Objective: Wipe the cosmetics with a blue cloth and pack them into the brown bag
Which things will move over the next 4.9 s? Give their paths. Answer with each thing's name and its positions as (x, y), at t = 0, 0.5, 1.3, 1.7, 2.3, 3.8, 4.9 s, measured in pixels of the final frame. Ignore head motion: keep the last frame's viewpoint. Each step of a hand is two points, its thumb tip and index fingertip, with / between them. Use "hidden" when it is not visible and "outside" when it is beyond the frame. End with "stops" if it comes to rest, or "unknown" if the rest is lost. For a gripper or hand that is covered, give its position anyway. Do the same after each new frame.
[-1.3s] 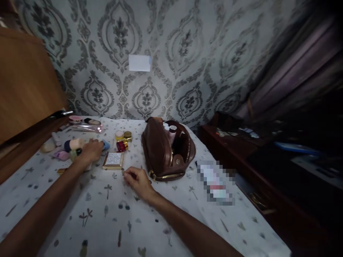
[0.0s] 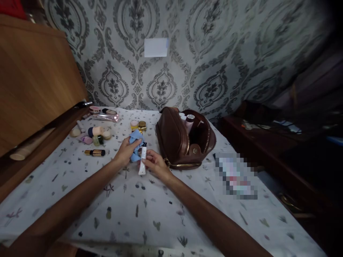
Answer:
blue cloth: (136, 141) (136, 146) (137, 147) (137, 146) (137, 148) (130, 157) (130, 157)
white tube with black cap: (143, 159) (146, 155) stops
left hand: (143, 139)/(140, 142) (141, 147)/(137, 152) (143, 148)/(139, 151) (141, 144)/(140, 148) (141, 146)/(141, 148) (141, 144)/(140, 147) (139, 147)/(141, 145)
right hand: (141, 159)/(141, 155) (144, 154)/(142, 160) (145, 157)/(145, 153) (146, 155)/(146, 156) (144, 158)/(145, 155) (144, 158)/(145, 156) (144, 156)/(147, 159)

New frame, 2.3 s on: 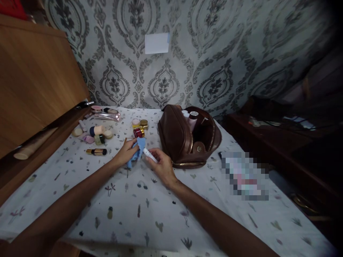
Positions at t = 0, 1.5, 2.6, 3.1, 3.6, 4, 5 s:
blue cloth: (139, 147) (131, 156) (132, 156) (132, 155) (132, 156) (133, 155) (133, 162)
white tube with black cap: (149, 155) (148, 153) (148, 153) (146, 152) (147, 153) (146, 152) (141, 160)
left hand: (143, 145)/(143, 146) (142, 142)/(142, 145) (141, 145)/(142, 144) (140, 144)/(141, 142) (141, 143)/(141, 144) (136, 135)/(139, 142) (137, 138)/(137, 150)
right hand: (146, 157)/(147, 153) (146, 157)/(147, 155) (145, 155)/(149, 158) (145, 155)/(147, 159) (146, 154)/(147, 160) (146, 154)/(146, 157) (137, 162)/(143, 167)

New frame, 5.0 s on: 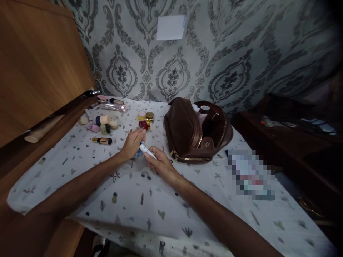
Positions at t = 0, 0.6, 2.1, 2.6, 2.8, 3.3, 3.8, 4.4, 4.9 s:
blue cloth: (139, 153) (148, 144) (152, 148) (145, 150) (146, 148) (146, 151) (150, 148) (140, 138) (144, 160)
white tube with black cap: (147, 151) (154, 144) (154, 146) (149, 151) (150, 151) (153, 150) (154, 145) (150, 140) (145, 138)
left hand: (145, 129)/(143, 141) (153, 140)/(153, 132) (152, 149)/(159, 143) (146, 151)/(151, 149) (147, 151)/(150, 146) (148, 154)/(145, 151) (149, 153)/(149, 148) (141, 142)/(141, 142) (152, 147)/(143, 147)
right hand: (144, 153)/(148, 158) (155, 143)/(153, 143) (156, 143)/(159, 146) (156, 144)/(158, 143) (154, 145)/(154, 144) (155, 144)/(156, 148) (154, 144)/(155, 146) (159, 141)/(162, 145) (149, 150)/(154, 153)

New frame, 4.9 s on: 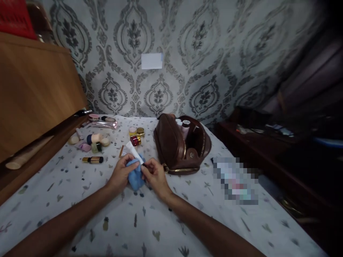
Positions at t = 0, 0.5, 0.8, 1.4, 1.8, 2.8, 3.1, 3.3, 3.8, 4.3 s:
blue cloth: (135, 176) (126, 165) (125, 163) (133, 177) (126, 166) (127, 170) (128, 172) (127, 171) (122, 164) (138, 175)
white tube with black cap: (135, 153) (132, 157) (132, 157) (136, 157) (133, 158) (130, 157) (130, 157) (129, 157) (133, 157) (145, 160)
left hand: (142, 162)/(134, 163) (130, 150)/(122, 151) (126, 149)/(122, 145) (140, 161)/(138, 159) (130, 151)/(128, 150) (132, 155)/(132, 151) (135, 159)/(135, 154) (134, 158)/(133, 154) (128, 150)/(124, 146) (147, 155)/(143, 158)
right hand: (140, 165)/(145, 167) (136, 171)/(142, 172) (136, 170)/(142, 171) (139, 171)/(143, 172) (137, 169)/(142, 169) (136, 168)/(137, 175) (134, 171)/(137, 172) (134, 170)/(138, 172) (140, 166)/(144, 168) (152, 171)/(152, 170)

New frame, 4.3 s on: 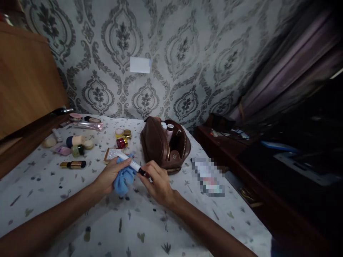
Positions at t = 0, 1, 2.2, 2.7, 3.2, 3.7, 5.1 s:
blue cloth: (124, 178) (171, 175) (170, 179) (171, 180) (170, 181) (168, 180) (133, 169)
white tube with black cap: (131, 163) (180, 141) (176, 143) hidden hidden hidden hidden
left hand: (133, 158)/(129, 161) (175, 176)/(179, 166) (174, 182)/(178, 168) (173, 183)/(177, 170) (172, 183)/(176, 169) (167, 180)/(173, 167) (158, 173)/(166, 160)
right hand: (138, 174)/(138, 172) (185, 135)/(185, 135) (176, 135)/(178, 135) (178, 140)/(177, 139) (180, 140)/(179, 138) (181, 140)/(180, 139) (175, 128)/(172, 126)

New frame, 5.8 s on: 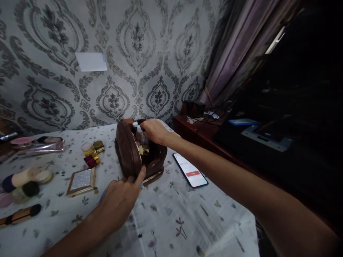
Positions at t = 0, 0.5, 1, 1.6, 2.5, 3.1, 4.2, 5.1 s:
blue cloth: (102, 196) (103, 197) (104, 198) (90, 187) (72, 173) (19, 168) hidden (90, 158)
left hand: (135, 188)/(142, 169) (132, 189)/(143, 169) (127, 196)/(147, 169) (109, 190)/(121, 172) (69, 174)/(76, 170) (18, 167)/(22, 167) unknown
right hand: (144, 131)/(142, 130) (143, 132)/(142, 133) (153, 137)/(152, 140) (155, 174)/(152, 172) (82, 207)/(70, 201) (80, 213)/(72, 215) (78, 214)/(73, 216) (79, 214)/(76, 215)

